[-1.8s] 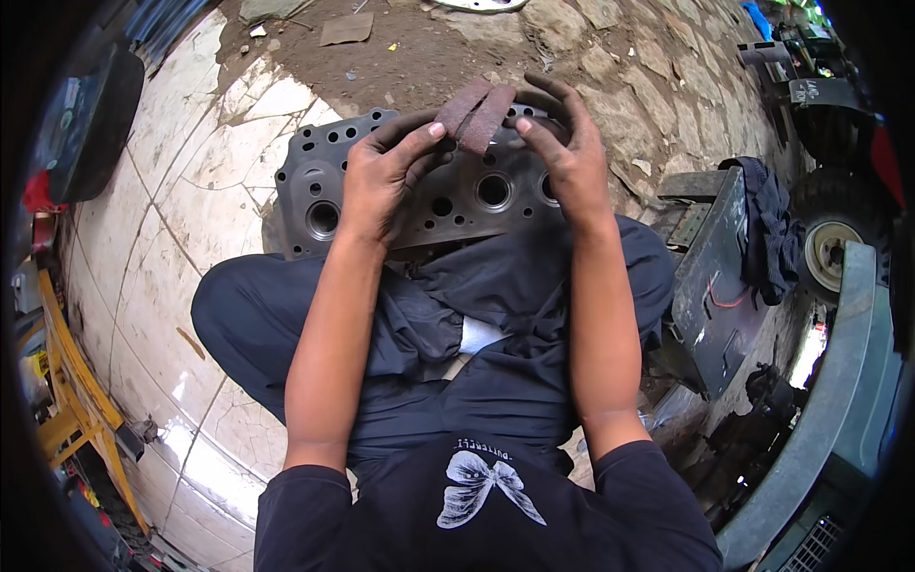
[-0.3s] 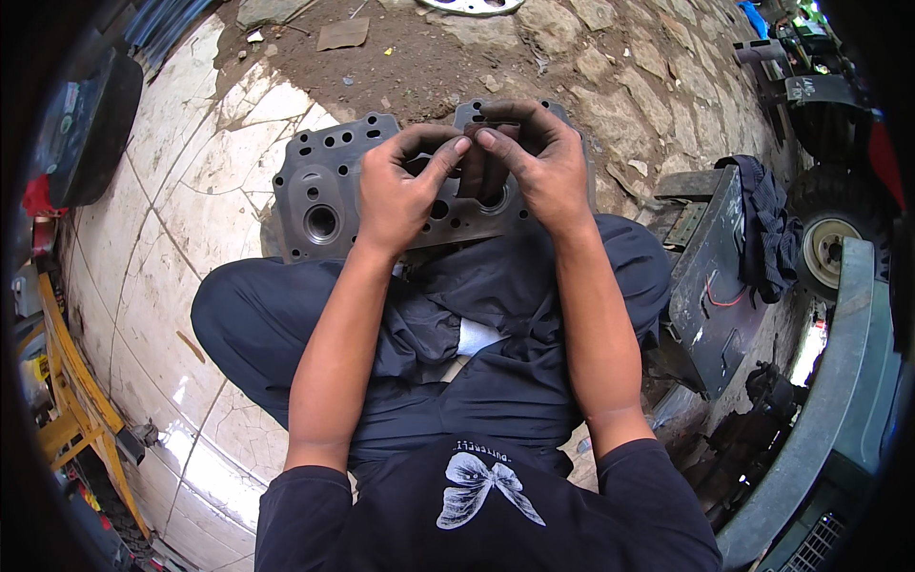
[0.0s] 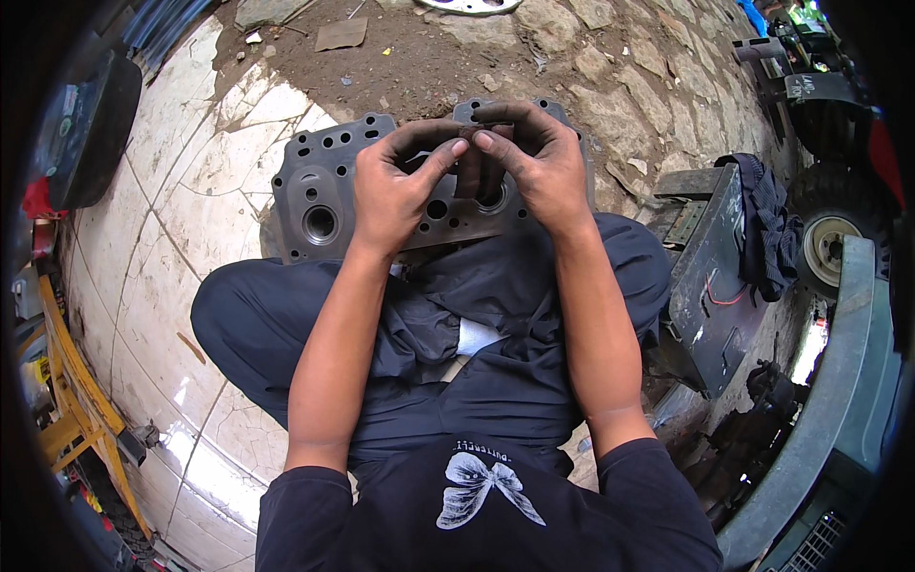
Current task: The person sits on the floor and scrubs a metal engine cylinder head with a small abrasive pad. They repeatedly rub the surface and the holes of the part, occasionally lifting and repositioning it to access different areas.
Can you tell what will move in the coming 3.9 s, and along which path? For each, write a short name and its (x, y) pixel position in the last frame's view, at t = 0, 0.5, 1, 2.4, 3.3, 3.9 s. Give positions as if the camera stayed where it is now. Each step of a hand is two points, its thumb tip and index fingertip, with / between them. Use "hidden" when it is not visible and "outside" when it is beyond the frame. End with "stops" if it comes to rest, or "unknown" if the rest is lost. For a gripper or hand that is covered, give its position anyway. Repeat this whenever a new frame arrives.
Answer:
right hand: (477, 135)/(477, 115) (475, 139)/(474, 117) (478, 136)/(473, 116) (472, 140)/(479, 127) (472, 141)/(476, 123) (469, 153)/(478, 134)

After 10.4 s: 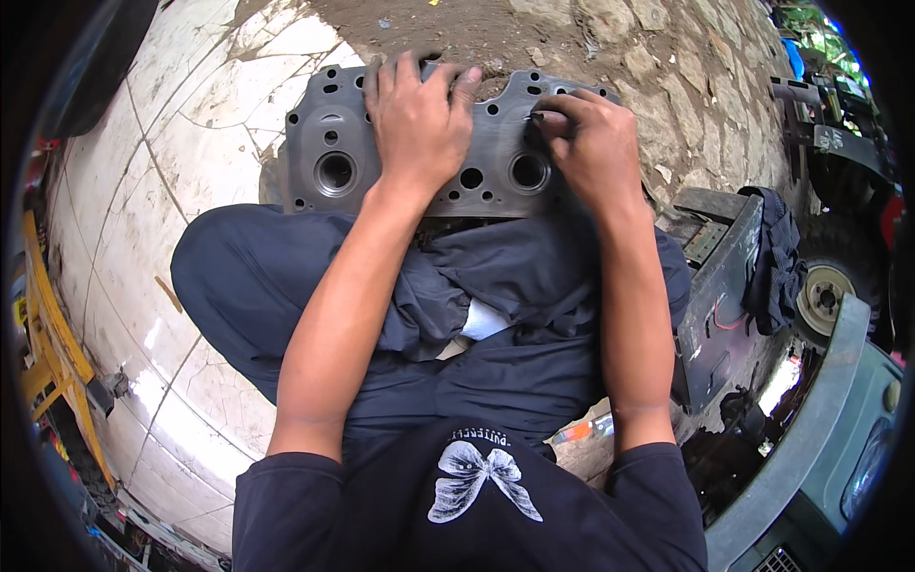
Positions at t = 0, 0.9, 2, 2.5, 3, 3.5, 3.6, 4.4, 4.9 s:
right hand: (550, 130)/(541, 102) (546, 119)/(545, 100) (557, 120)/(558, 102) (544, 123)/(541, 103) (527, 133)/(534, 113) stops

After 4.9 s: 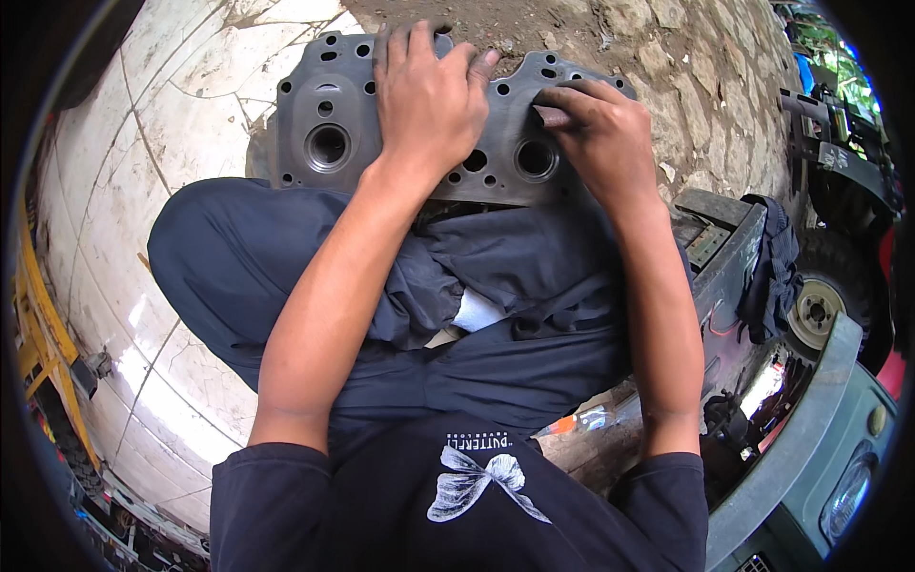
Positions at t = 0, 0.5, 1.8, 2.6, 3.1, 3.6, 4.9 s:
reddish-brown abrasive pad: (545, 110) (545, 109) (645, 85) (649, 83) (647, 78) (551, 113) (543, 90)
left hand: (493, 61)/(467, 52) (491, 62)/(468, 50) (525, 105)/(482, 49) (534, 66)/(486, 1) (537, 70)/(522, 3) (501, 24)/(482, 5) (501, 15)/(482, 9)
right hand: (543, 117)/(546, 96) (547, 118)/(544, 92) (630, 64)/(631, 71) (633, 56)/(627, 73) (621, 61)/(623, 67) (547, 120)/(553, 98) (545, 86)/(551, 86)

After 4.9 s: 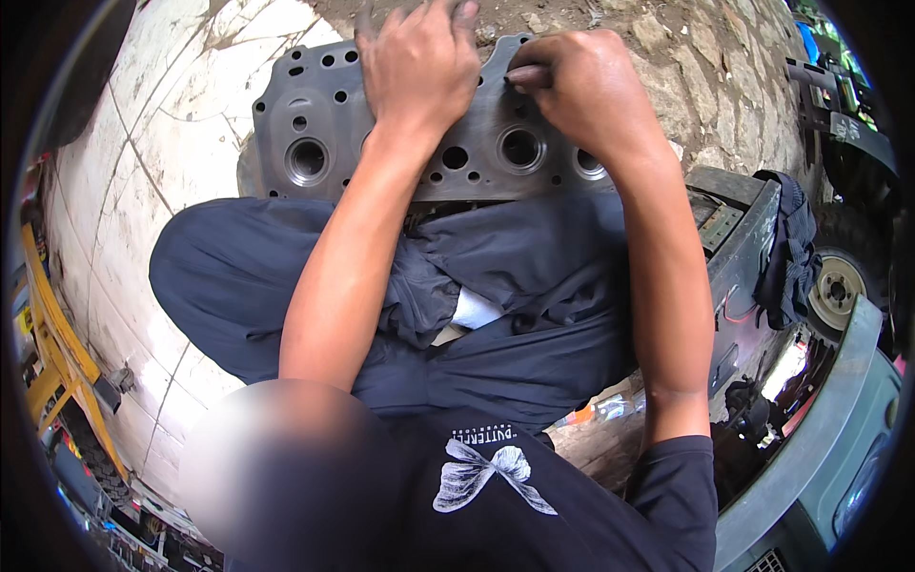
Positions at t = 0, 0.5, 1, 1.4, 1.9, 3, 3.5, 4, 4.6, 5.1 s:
reddish-brown abrasive pad: (523, 76) (595, 39) (661, 55) (650, 53) (714, 77) (655, 49) (530, 74) (538, 82) (525, 70) (452, 86)
left hand: (467, 2)/outside (498, 31)/(463, 5) (487, 60)/(474, 22) (519, 55)/(461, 4) (557, 20)/outside (395, 78)/(397, 82) (371, 25)/(364, 17) (297, 24)/(317, 4) (320, 36)/(345, 13) (299, 31)/(301, 35)
right hand: (524, 71)/(533, 71) (574, 41)/(582, 28) (635, 36)/(638, 41) (621, 38)/(625, 41) (692, 32)/(688, 41) (636, 46)/(641, 32) (530, 90)/(530, 62) (551, 86)/(546, 74) (537, 81)/(527, 64) (465, 91)/(443, 67)

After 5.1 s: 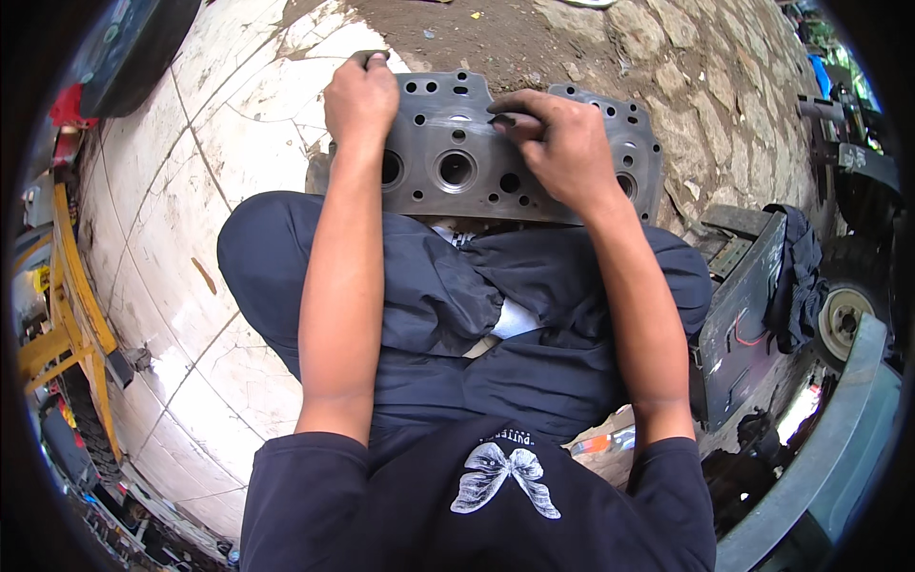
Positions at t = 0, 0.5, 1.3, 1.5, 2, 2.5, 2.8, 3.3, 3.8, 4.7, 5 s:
reddish-brown abrasive pad: (510, 123) (475, 115) (481, 124) (480, 114) (485, 110) (493, 113) (489, 113) (478, 111) (491, 109) (482, 105) (480, 104)
left hand: (378, 57)/(375, 61) (402, 51)/(394, 76) (413, 54)/(401, 77) stops
right hand: (520, 128)/(504, 106) (471, 119)/(476, 104) (479, 128)/(475, 111) (482, 118)/(474, 102) (487, 112)/(477, 97) (496, 118)/(481, 97) (490, 118)/(481, 99) (482, 116)/(473, 104) (494, 116)/(480, 95) (488, 114)/(478, 95) (482, 110)/(480, 95)

